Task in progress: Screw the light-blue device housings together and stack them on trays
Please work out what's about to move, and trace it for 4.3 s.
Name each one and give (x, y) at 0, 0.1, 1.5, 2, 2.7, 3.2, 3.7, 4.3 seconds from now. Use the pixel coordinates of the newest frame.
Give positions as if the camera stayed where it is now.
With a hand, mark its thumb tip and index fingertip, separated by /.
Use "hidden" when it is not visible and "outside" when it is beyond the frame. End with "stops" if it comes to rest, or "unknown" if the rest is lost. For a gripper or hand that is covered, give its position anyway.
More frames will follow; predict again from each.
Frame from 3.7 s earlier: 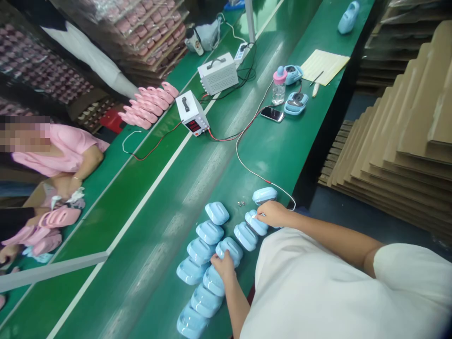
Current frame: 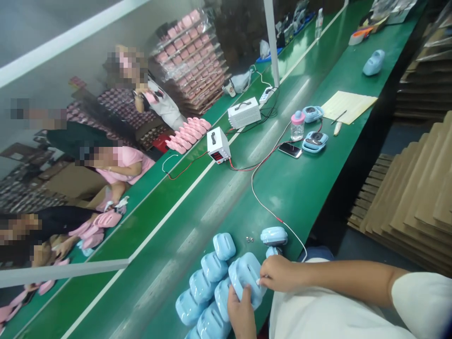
light-blue device housing: (273, 253) (273, 253) (274, 259) (274, 264) (287, 262) (290, 261) (287, 264) (247, 250)
white test cable: (278, 219) (278, 220) (278, 216) (278, 214) (283, 214) stops
right hand: (259, 284)/(267, 287) (257, 285)/(266, 289) (279, 244)/(285, 249) (280, 255)/(283, 257) (287, 257)/(291, 259) (300, 263)/(304, 265) (295, 268)/(301, 266) (296, 209)/(302, 214)

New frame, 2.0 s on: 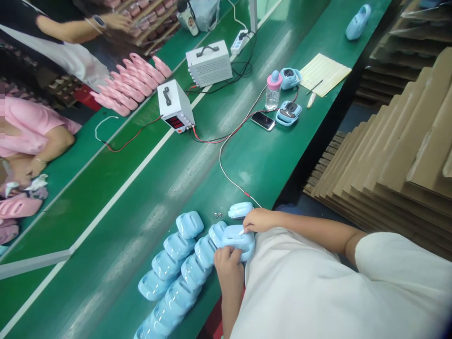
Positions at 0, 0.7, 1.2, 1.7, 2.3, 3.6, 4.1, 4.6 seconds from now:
light-blue device housing: (239, 242) (250, 243) (253, 242) (250, 243) (211, 233) (203, 209) stops
light-blue device housing: (240, 210) (240, 210) (240, 210) (240, 210) (240, 210) (242, 213) (250, 218) (251, 220)
left hand: (231, 259)/(242, 254) (243, 256)/(251, 261) (246, 254)/(254, 260) (242, 255)/(253, 260) (198, 240)/(196, 232) (235, 225)/(240, 225) (240, 231)/(249, 230) (240, 234)/(251, 230)
right hand: (245, 231)/(247, 233) (251, 235)/(255, 235) (263, 239)/(266, 239) (257, 243)/(263, 241) (263, 188)/(269, 193) (256, 215)/(258, 215) (261, 217)/(264, 217) (260, 219)/(264, 218)

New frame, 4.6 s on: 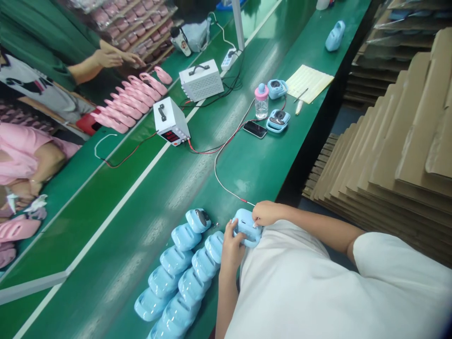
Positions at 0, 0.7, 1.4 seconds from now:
light-blue device housing: (246, 228) (247, 227) (233, 227)
white test cable: (243, 200) (242, 201) (254, 149)
left hand: (236, 243)/(247, 238) (238, 242)/(246, 238) (227, 238)/(231, 230)
right hand: (255, 227)/(259, 226) (255, 217)/(259, 216) (267, 176)/(267, 165)

